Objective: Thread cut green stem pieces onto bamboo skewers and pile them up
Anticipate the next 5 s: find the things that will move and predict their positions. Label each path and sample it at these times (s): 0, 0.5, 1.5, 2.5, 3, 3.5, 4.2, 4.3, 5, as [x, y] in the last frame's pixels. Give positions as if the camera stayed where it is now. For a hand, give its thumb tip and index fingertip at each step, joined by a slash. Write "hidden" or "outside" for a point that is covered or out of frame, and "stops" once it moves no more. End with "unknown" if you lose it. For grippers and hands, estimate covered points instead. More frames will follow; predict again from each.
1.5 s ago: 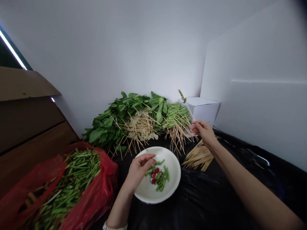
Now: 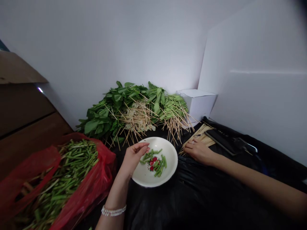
bamboo skewer: hidden [198, 140] [175, 149] [165, 144] [172, 141] [169, 140] [168, 142] stops
cut green stem piece: hidden hidden hidden [145, 143] [142, 143] [141, 143] [142, 143] [142, 143] [140, 140]
left hand: [149, 147]/[149, 144] [149, 147]/[149, 145] [147, 147]/[147, 144] [147, 148]/[146, 144] [144, 144]/[145, 140] [142, 143]/[143, 140] [143, 144]/[143, 141] [143, 145]/[143, 141] [143, 143]/[141, 141]
right hand: [187, 151]/[186, 152] [187, 151]/[181, 152] [162, 159]/[160, 159] [150, 145]/[148, 143] [154, 143]/[156, 144] [158, 141]/[155, 142] [158, 144]/[155, 145] [157, 145]/[155, 146] [154, 144]/[152, 145]

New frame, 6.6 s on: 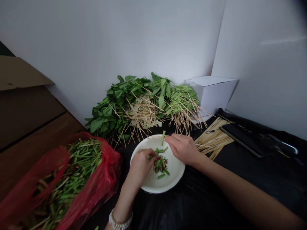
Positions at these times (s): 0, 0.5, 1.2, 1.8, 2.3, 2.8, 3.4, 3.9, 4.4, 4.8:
bamboo skewer: [181, 141] [180, 141] [177, 140] [174, 143] [173, 143] [169, 142] [169, 145] [172, 140] [172, 141] [169, 141]
cut green stem piece: [163, 138] [163, 139] [162, 139] [160, 142] [160, 143] [156, 141] [152, 143] [155, 138] stops
cut green stem piece: hidden hidden [143, 142] [142, 142] [143, 141] [140, 138] [150, 144] [151, 139] stops
left hand: [156, 158]/[160, 156] [156, 166]/[163, 164] [145, 144]/[144, 138] [144, 144]/[143, 138] [145, 144]/[144, 139] [141, 142]/[138, 140] [149, 146]/[147, 145] [157, 165]/[166, 163] [157, 161]/[160, 159] [142, 143]/[141, 139]
right hand: [169, 141]/[164, 140] [168, 142]/[164, 140] [170, 144]/[163, 140] [169, 146]/[162, 142] [169, 146]/[162, 142] [169, 145]/[163, 141] [169, 147]/[162, 146] [171, 142]/[164, 141] stops

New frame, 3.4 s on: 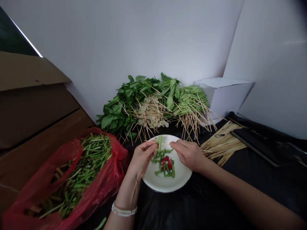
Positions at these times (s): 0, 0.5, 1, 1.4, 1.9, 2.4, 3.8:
cut green stem piece: [160, 142] [163, 137] [163, 136] [162, 138] [162, 139] [161, 140] [160, 144]
cut green stem piece: hidden hidden hidden [148, 138] [145, 136] [145, 137] [156, 143]
left hand: [157, 144]/[155, 144] [164, 165]/[173, 163] [164, 160]/[167, 159] [150, 141]/[149, 138] [148, 140]/[144, 136] [148, 141]/[144, 137] [158, 146]/[154, 145]

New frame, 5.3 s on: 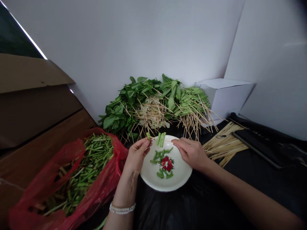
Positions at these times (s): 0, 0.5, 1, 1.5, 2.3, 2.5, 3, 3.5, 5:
cut green stem piece: [149, 137] [146, 135] [148, 138] [155, 140] [158, 135] [157, 136] [156, 140] stops
cut green stem piece: hidden hidden hidden hidden hidden [153, 139] [146, 137] [146, 135] [154, 139]
left hand: [151, 141]/[150, 139] [148, 140]/[147, 137] [150, 142]/[147, 140] [159, 147]/[158, 144] [160, 154]/[162, 152] [154, 143]/[151, 137] [147, 139]/[144, 135] [147, 139]/[143, 135] [155, 143]/[152, 137]

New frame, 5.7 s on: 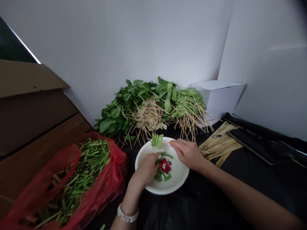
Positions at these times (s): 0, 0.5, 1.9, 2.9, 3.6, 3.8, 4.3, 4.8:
cut green stem piece: [161, 141] [161, 141] [160, 145] [163, 147] [166, 138] stops
cut green stem piece: [156, 141] [157, 140] [156, 145] [159, 147] [161, 138] stops
cut green stem piece: [154, 140] [155, 140] [154, 145] [157, 146] [159, 137] stops
cut green stem piece: [153, 139] [153, 140] [152, 144] [155, 146] [157, 136] stops
cut green stem piece: hidden [156, 156] [146, 146] [152, 149] [156, 138] stops
cut green stem piece: [168, 155] [168, 155] [168, 155] [168, 155] [168, 155] [168, 155] [171, 163] [161, 151]
left hand: [158, 165]/[164, 154] [158, 153]/[159, 151] [147, 144]/[145, 141] [153, 147]/[151, 145] [162, 159]/[164, 159] [163, 165]/[167, 151] [166, 167]/[169, 167] [158, 153]/[159, 152]

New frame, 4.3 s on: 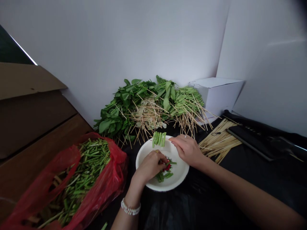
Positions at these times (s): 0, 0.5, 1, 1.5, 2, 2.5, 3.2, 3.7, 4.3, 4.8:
bamboo skewer: [175, 141] [175, 140] [170, 144] [170, 145] [170, 146] [170, 145] [169, 145] [166, 141] [167, 129] [193, 86]
cut green stem piece: [164, 139] [165, 137] [162, 144] [162, 145] [162, 146] [162, 144] [162, 144] [153, 141] [150, 130] [183, 68]
cut green stem piece: [162, 139] [163, 137] [160, 144] [160, 145] [160, 146] [160, 144] [160, 144] [151, 141] [148, 130] [182, 65]
cut green stem piece: [160, 139] [161, 137] [158, 144] [158, 146] [158, 146] [158, 145] [158, 144] [149, 141] [146, 130] [181, 62]
cut green stem piece: [158, 138] [159, 136] [155, 143] [155, 145] [156, 146] [156, 144] [156, 144] [147, 140] [144, 130] [180, 60]
cut green stem piece: [156, 138] [157, 136] [154, 144] [154, 145] [154, 146] [154, 143] [154, 143] [145, 139] [142, 130] [179, 58]
cut green stem piece: [154, 139] [155, 137] [152, 146] [152, 147] [153, 148] [152, 145] [152, 145] [143, 140] [140, 132] [177, 57]
cut green stem piece: [171, 162] [160, 149] [147, 143] [147, 149] [149, 145] [147, 143] [150, 144] [141, 141] [137, 137] [170, 56]
left hand: [166, 166]/[169, 165] [158, 152]/[158, 151] [145, 142]/[145, 142] [147, 141]/[147, 137] [150, 142]/[147, 138] [148, 144]/[147, 144] [152, 144]/[152, 144] [148, 143]/[146, 145] [145, 141]/[142, 135] [149, 142]/[148, 136]
right hand: [175, 143]/[169, 141] [175, 142]/[170, 141] [173, 145]/[167, 145] [173, 147]/[167, 146] [173, 148]/[166, 147] [174, 147]/[166, 146] [174, 147]/[166, 145] [174, 142]/[169, 141] [192, 131]/[184, 131] [199, 108]/[195, 111]

